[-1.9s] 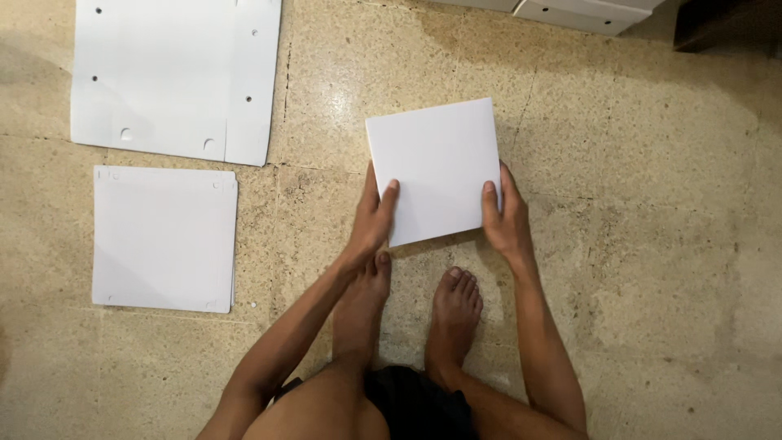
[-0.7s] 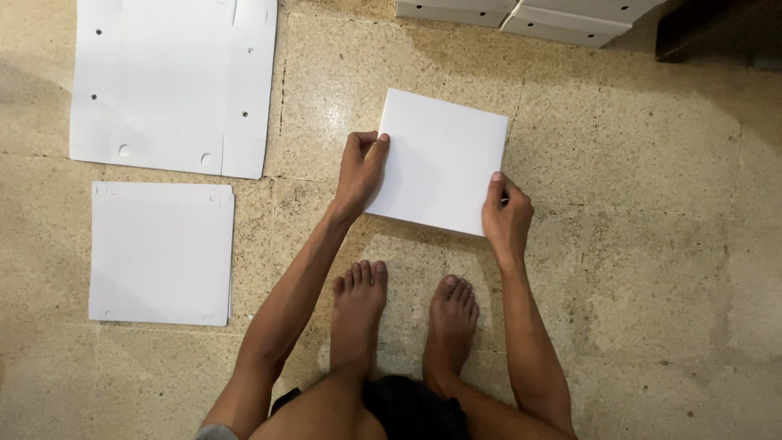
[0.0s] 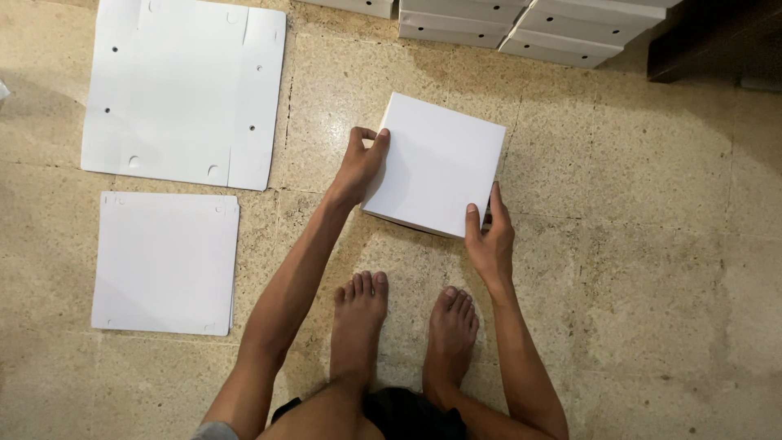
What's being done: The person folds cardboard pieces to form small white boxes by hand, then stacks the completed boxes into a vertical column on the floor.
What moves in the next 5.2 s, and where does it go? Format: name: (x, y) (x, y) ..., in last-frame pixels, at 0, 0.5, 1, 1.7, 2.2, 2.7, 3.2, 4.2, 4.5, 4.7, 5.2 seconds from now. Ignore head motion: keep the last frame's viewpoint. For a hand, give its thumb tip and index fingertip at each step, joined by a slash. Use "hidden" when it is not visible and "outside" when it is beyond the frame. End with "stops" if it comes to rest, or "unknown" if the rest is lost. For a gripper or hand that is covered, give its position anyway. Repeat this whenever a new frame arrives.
white cardboard box with lid: (435, 165) (438, 158) (444, 148) (436, 178) (436, 177) (443, 176) (453, 188) (418, 206) (449, 211) (445, 237) (456, 243)
left hand: (386, 130)/(377, 138) (398, 122)/(384, 131) (401, 101)/(390, 109) (381, 200)/(367, 208) (381, 214)/(370, 218) (381, 196)/(365, 192) (414, 180)/(393, 171) (371, 185)/(356, 178) (399, 184)/(393, 176) (405, 185)/(403, 179) (414, 206)/(405, 187)
right hand: (475, 208)/(497, 184) (488, 201)/(504, 184) (492, 194)/(508, 177) (476, 221)/(483, 213) (474, 238)/(475, 243) (457, 244)/(501, 221) (496, 181)/(507, 160) (461, 228)/(508, 196) (481, 191)/(499, 186) (475, 202)/(493, 193) (484, 187)/(494, 184)

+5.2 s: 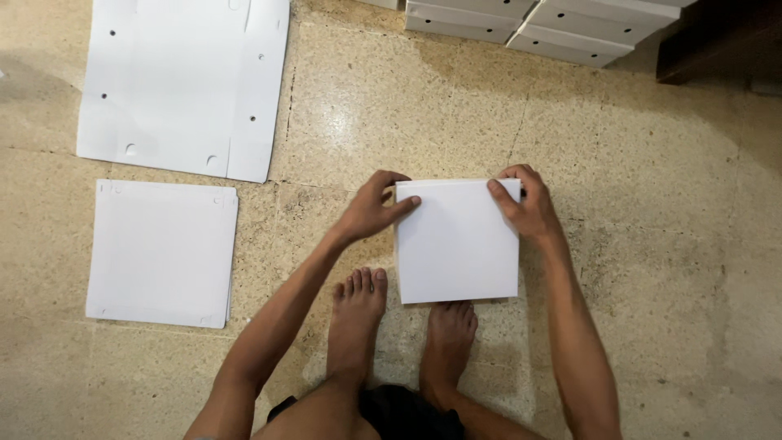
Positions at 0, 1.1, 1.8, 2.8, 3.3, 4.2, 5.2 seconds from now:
white cardboard box with lid: (458, 241) (487, 261) (472, 258) (463, 270) (465, 272) (463, 277) (464, 278)
left hand: (416, 202)/(407, 182) (462, 291)/(455, 246) (441, 272)/(464, 226) (514, 305)/(546, 267) (529, 308)/(549, 267) (524, 313)/(539, 272) (527, 315)/(540, 281)
right hand: (488, 185)/(498, 182) (449, 288)/(477, 255) (521, 276)/(536, 248) (518, 304)/(543, 282) (527, 305)/(550, 285) (532, 315)/(547, 293) (533, 320)/(548, 298)

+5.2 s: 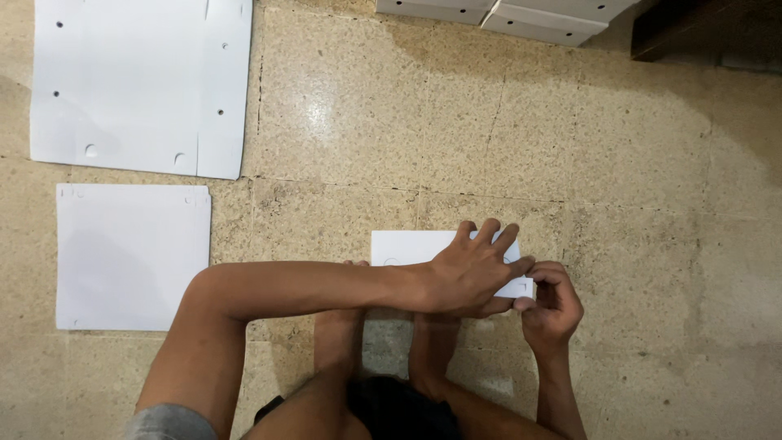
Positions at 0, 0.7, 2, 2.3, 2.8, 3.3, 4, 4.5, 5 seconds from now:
white cardboard box with lid: (447, 266) (442, 280) (441, 282) (437, 277) (431, 246) (418, 224) (431, 169) (425, 168) (423, 150)
left hand: (511, 300)/(523, 265) (513, 288)/(519, 284) (516, 273)/(513, 275) (510, 274)/(514, 278) (505, 180)/(513, 173) (341, 175)/(312, 160) (391, 171)/(360, 155) (400, 170)/(361, 148) (398, 125)/(373, 85)
right hand: (517, 304)/(532, 281) (513, 322)/(525, 292) (510, 324)/(527, 295) (509, 309)/(523, 283) (507, 220)/(510, 194) (474, 188)/(469, 178) (481, 213)/(482, 229) (481, 210)/(481, 205) (465, 112)/(473, 91)

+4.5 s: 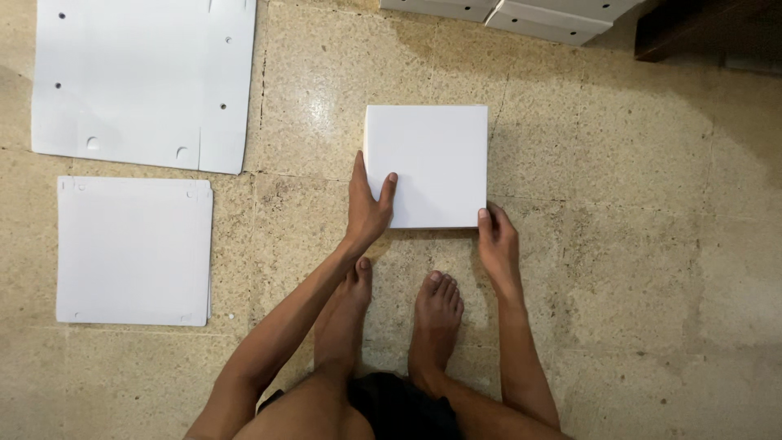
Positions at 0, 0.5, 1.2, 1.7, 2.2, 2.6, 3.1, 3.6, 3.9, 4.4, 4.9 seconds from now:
white cardboard box with lid: (426, 166) (424, 148) (420, 153) (415, 177) outside outside outside outside outside outside hidden
left hand: (401, 167)/(363, 145) (400, 123)/(376, 82) (371, 90)/(353, 72) (356, 201)/(351, 179) (41, 35)/outside unknown
right hand: (481, 208)/(482, 204) (468, 110)/(476, 89) (475, 87)/(472, 81) (462, 187)/(471, 182) (340, 71)/outside outside outside outside outside outside (382, 168)/(393, 126)

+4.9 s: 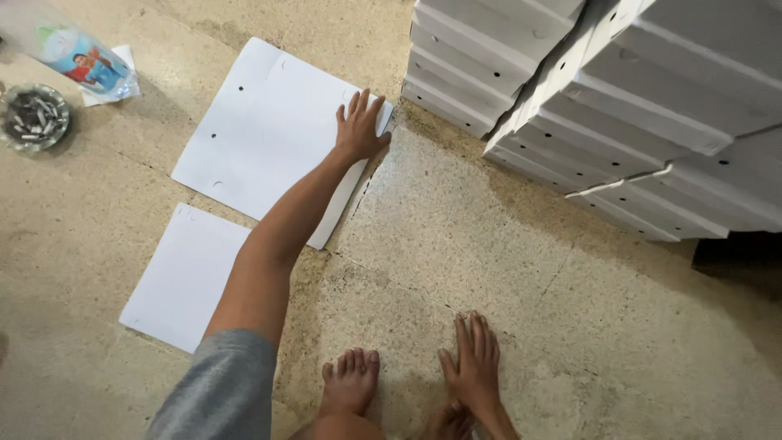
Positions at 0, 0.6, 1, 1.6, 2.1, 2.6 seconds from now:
flat white cardboard sheet with holes: (281, 141) (273, 185) (272, 189) (270, 191) (268, 188) (235, 215)
left hand: (389, 136)/(382, 98) (379, 166)/(370, 144) (378, 164)/(369, 147) (372, 165)/(370, 150) (336, 138)/(346, 134) (197, 134)/(195, 135)
right hand: (441, 352)/(460, 318) (437, 377)/(454, 348) (435, 383)/(451, 354) (434, 385)/(451, 354) stops

